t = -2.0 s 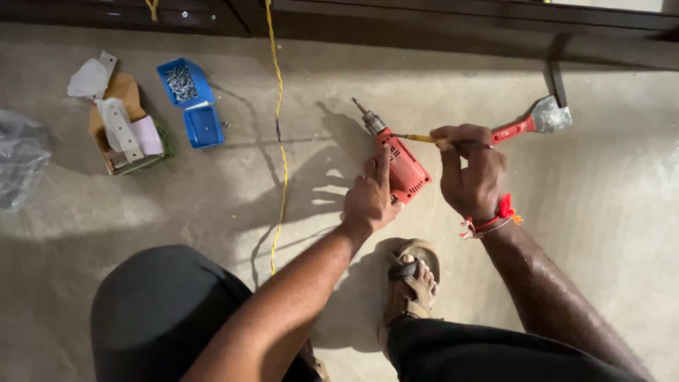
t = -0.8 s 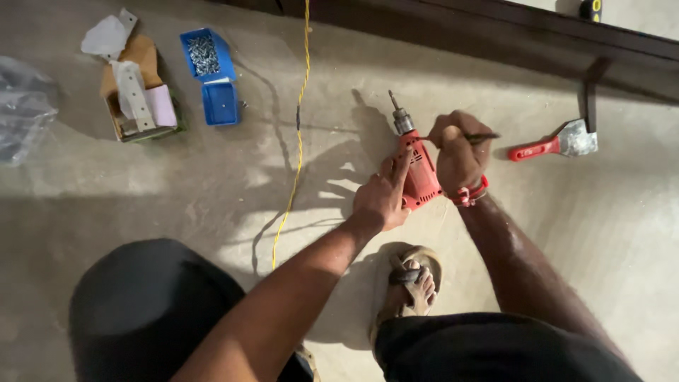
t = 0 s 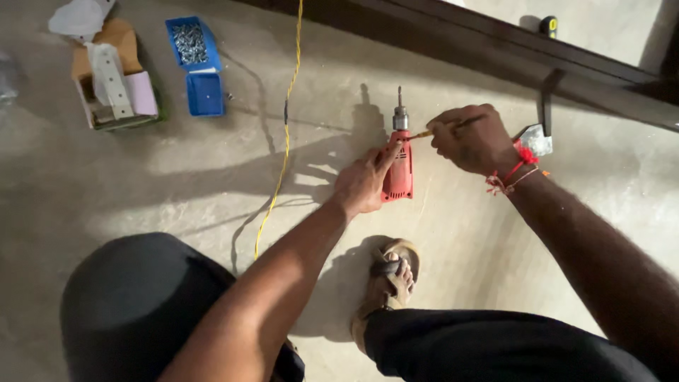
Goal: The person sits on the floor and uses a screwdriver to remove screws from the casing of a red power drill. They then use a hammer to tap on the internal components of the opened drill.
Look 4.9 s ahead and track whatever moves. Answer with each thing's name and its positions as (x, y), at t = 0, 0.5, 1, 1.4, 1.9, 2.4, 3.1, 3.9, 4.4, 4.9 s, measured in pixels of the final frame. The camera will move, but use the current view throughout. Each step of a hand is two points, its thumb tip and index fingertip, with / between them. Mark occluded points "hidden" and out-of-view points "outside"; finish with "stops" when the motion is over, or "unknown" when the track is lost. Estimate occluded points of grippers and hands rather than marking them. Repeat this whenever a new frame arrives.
red power drill: (399, 168) (404, 165) (404, 168) (411, 173) (414, 182) (416, 178) (420, 173) (419, 172) (421, 167) (422, 164)
yellow and black screwdriver: (440, 129) (446, 150) (447, 142) (450, 149) (463, 152) (462, 137) (465, 161) (469, 133) (481, 124) (486, 123)
left hand: (377, 195)/(397, 139) (390, 198)/(399, 137) (396, 193)/(401, 135) (401, 198)/(409, 144) (401, 205)/(412, 153) (407, 203)/(409, 147) (416, 207)/(403, 148) (421, 200)/(403, 144) (421, 194)/(403, 142) (423, 195)/(402, 142)
right hand: (435, 128)/(432, 132) (452, 139)/(430, 144) (443, 155)/(456, 152) (459, 162)/(469, 172) (454, 171)/(467, 176) (444, 156)/(455, 160) (477, 169)/(487, 168) (441, 146)/(453, 151) (451, 145)/(458, 147) (443, 139)/(449, 144)

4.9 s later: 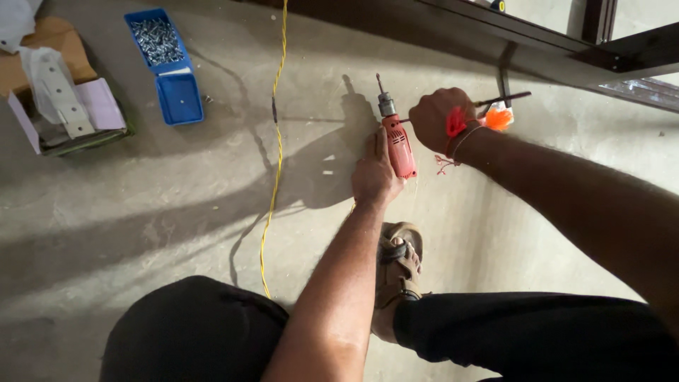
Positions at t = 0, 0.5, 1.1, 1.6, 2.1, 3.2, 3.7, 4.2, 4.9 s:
yellow and black screwdriver: (462, 107) (467, 115) (447, 131) (463, 108) (472, 104) (449, 112) (454, 115) (450, 128) (444, 106)
left hand: (400, 176)/(380, 127) (401, 175)/(380, 128) (404, 178)/(381, 128) (407, 177)/(382, 125) (410, 176)/(380, 121) (402, 167)/(385, 121) (401, 167)/(386, 121) (391, 151)/(388, 138) (401, 173)/(376, 126)
right hand: (425, 123)/(429, 127) (424, 130)/(429, 134) (455, 137)/(456, 131) (439, 116)/(443, 112) (447, 112)/(450, 107) (434, 131)/(444, 130) (448, 129)/(455, 136) (436, 138)/(438, 138) (407, 123)/(411, 123)

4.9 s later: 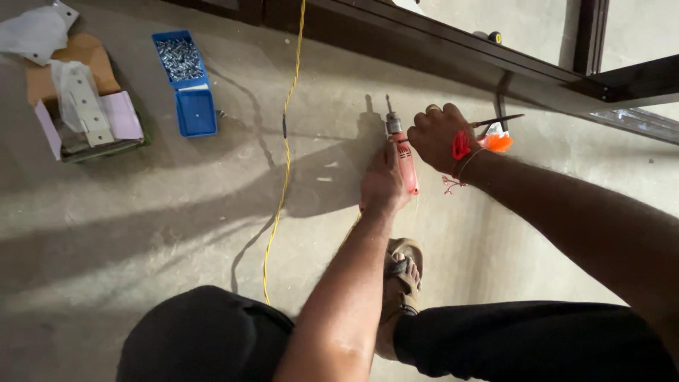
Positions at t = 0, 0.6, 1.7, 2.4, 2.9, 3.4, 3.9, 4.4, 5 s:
red power drill: (405, 163) (408, 176) (402, 187) (400, 186) (404, 176) (400, 173) (397, 164) (394, 166) (402, 169)
yellow and black screwdriver: (458, 127) (455, 127) hidden (438, 127) (468, 147) (439, 165) (438, 160) (434, 155) (450, 162)
left hand: (411, 190)/(391, 143) (407, 139)/(409, 137) (398, 144)/(392, 141) (397, 152)/(392, 148) (393, 178)/(381, 164) (403, 179)/(382, 161) (411, 176)/(378, 155) (407, 172)/(381, 158) (406, 176)/(387, 161)
right hand: (422, 141)/(426, 141) (426, 141)/(431, 142) (413, 147)/(419, 151) (415, 153)/(423, 151) (463, 158)/(461, 152) (437, 179)/(441, 179) (421, 180)/(431, 181) (415, 175)/(422, 174) (422, 179)/(429, 176)

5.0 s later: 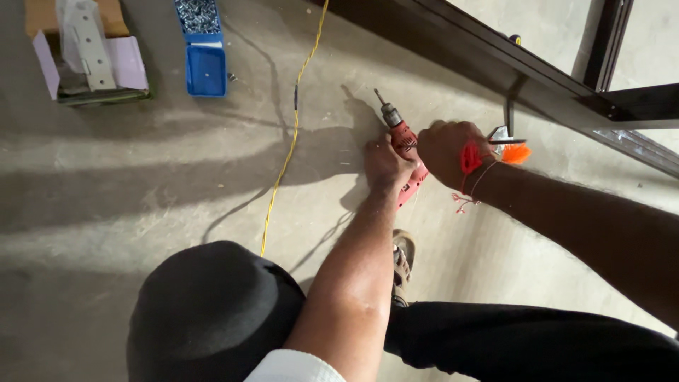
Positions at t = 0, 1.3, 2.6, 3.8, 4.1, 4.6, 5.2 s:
red power drill: (406, 149) (387, 139) (393, 162) (386, 168) (378, 171) (375, 169) (382, 165)
yellow and black screwdriver: (462, 143) (431, 146) (478, 202) (446, 223) (427, 206) (439, 207) (453, 201)
left hand: (409, 156)/(392, 140) (401, 153)/(381, 143) (399, 173)/(374, 147) (390, 178)/(371, 152) (382, 182)/(366, 154) (376, 179)/(358, 154) (398, 199)/(411, 181)
right hand: (431, 158)/(439, 156) (388, 157)/(381, 150) (476, 207)/(472, 210) (424, 210)/(424, 219) (422, 211)/(422, 208) (421, 208)/(421, 212) (459, 201)/(441, 200)

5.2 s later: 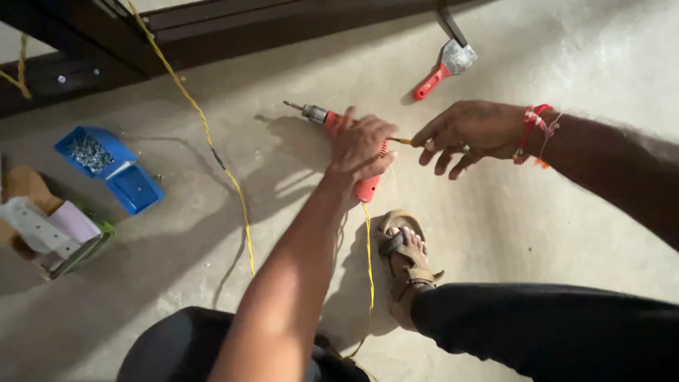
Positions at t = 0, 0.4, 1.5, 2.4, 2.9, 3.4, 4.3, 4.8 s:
red power drill: (352, 138) (350, 141) (366, 143) (359, 135) (354, 142) (346, 151) (341, 147) (349, 150)
yellow and black screwdriver: (424, 144) (441, 146) (447, 150) (428, 154) (406, 150) (413, 156) (388, 158) (466, 145)
left hand: (390, 157)/(390, 132) (382, 145)/(380, 148) (389, 159)/(392, 148) (390, 158)/(385, 149) (385, 159)/(380, 154) (381, 158)/(381, 155) (381, 157)/(380, 148) (385, 163)/(382, 153)
right hand: (426, 145)/(416, 148) (450, 146)/(442, 138) (432, 134)/(426, 150) (415, 127)/(411, 150) (392, 151)/(392, 158) (389, 142)/(394, 163) (377, 143)/(383, 159) (445, 139)/(437, 144)

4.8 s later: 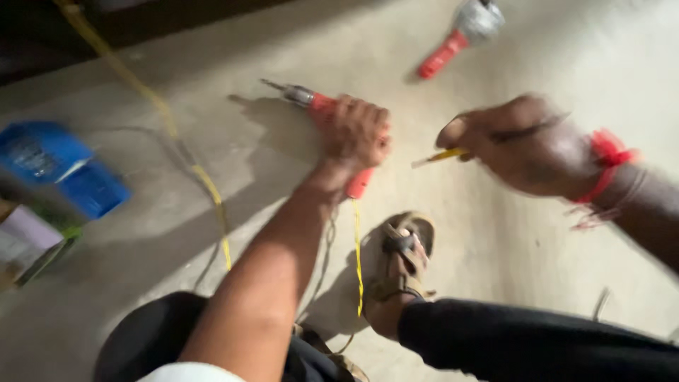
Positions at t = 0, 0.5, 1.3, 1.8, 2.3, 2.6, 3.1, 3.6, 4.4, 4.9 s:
red power drill: (342, 119) (358, 108) (274, 177) (159, 216) (159, 216) (159, 216) (159, 216) (178, 130) (55, 106) (67, 113)
yellow and black screwdriver: (483, 143) (545, 115) (616, 83) hidden hidden hidden outside hidden outside (44, 64)
left hand: (386, 132)/(383, 120) (370, 115)/(367, 110) (296, 185)/(293, 169) (52, 355)/outside outside outside (309, 379)/outside (164, 124)/(147, 100) (163, 122)/(140, 72) (171, 114)/(165, 81)
right hand: (455, 135)/(445, 134) (587, 81)/(602, 71) (570, 104)/(586, 89) (338, 219)/(326, 207) outside outside (338, 354)/(317, 314) unknown

